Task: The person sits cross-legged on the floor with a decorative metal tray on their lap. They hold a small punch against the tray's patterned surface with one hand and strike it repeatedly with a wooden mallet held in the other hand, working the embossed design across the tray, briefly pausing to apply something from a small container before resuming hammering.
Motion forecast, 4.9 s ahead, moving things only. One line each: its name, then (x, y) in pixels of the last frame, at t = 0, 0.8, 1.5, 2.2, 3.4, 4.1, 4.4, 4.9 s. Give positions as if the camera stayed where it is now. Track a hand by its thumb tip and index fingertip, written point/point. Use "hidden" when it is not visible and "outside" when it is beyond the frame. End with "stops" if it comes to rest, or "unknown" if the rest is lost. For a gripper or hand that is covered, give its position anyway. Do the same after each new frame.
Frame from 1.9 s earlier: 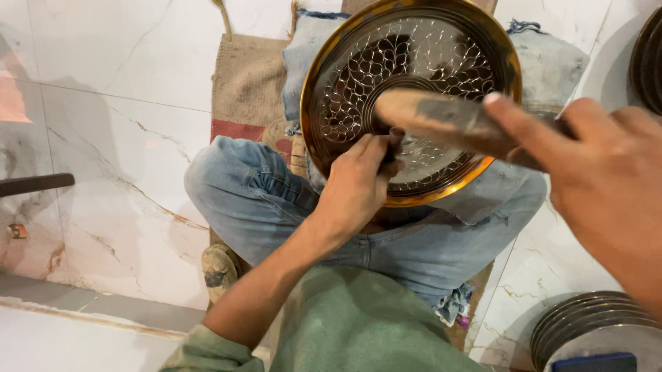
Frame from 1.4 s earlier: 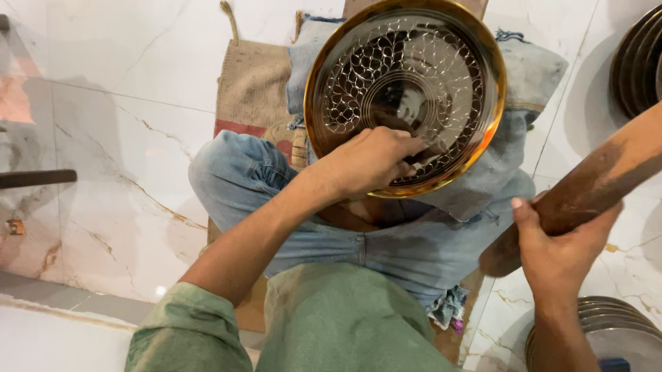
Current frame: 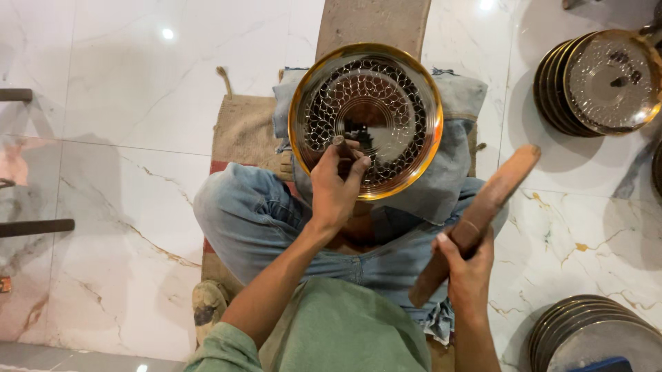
wooden mallet stick: (476, 224) (418, 87) (511, 182) (496, 257) (434, 83) (473, 120) (476, 203) (482, 227)
small metal punch: (342, 150) (347, 152) (403, 170) (406, 184) (341, 155) (380, 142) (403, 169) (408, 169)
left hand: (364, 157)/(355, 146) (363, 158)/(351, 143) (388, 184)/(409, 164) (389, 193)/(421, 183) (358, 158)/(343, 148) (378, 161)/(387, 138) (391, 177)/(410, 161) (392, 176)/(421, 161)
right hand: (443, 237)/(464, 224) (445, 151)/(437, 76) (459, 205)/(509, 182) (437, 258)/(497, 248) (426, 130)/(438, 58) (474, 180)/(464, 124) (450, 234)/(491, 207) (436, 241)/(495, 221)

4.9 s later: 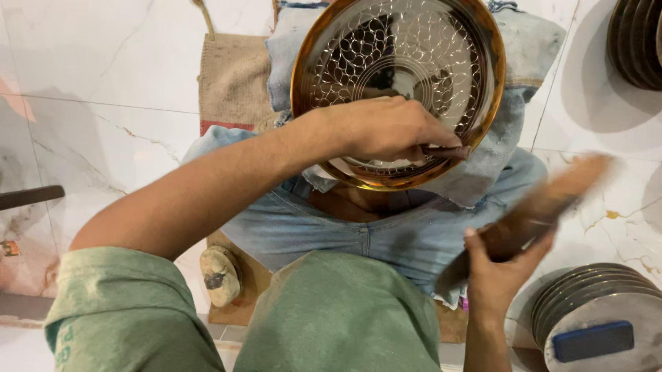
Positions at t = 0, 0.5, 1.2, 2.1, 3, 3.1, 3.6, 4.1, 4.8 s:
wooden mallet stick: (525, 222) (575, 148) (546, 45) (516, 170) (535, 117) (555, 99) (499, 52) (592, 98) (529, 103)
small metal punch: (445, 152) (428, 127) (350, 121) (444, 137) (425, 112) (410, 109) (365, 108) (423, 106) (414, 105)
left hand: (423, 161)/(463, 143) (412, 146)/(437, 120) (378, 125)/(359, 117) (421, 149)/(451, 129) (411, 134)/(434, 101) (402, 130)/(417, 98) (386, 117)/(367, 99) (419, 131)/(433, 97) (406, 124)/(420, 94)
right hand: (465, 230)/(545, 217) (498, 189)/(559, 150) (491, 107)/(514, 1) (499, 211)/(559, 176) (524, 179)/(561, 125) (524, 149)/(583, 105) (526, 125)/(547, 41) (547, 177)/(577, 116) (511, 160)/(575, 106)

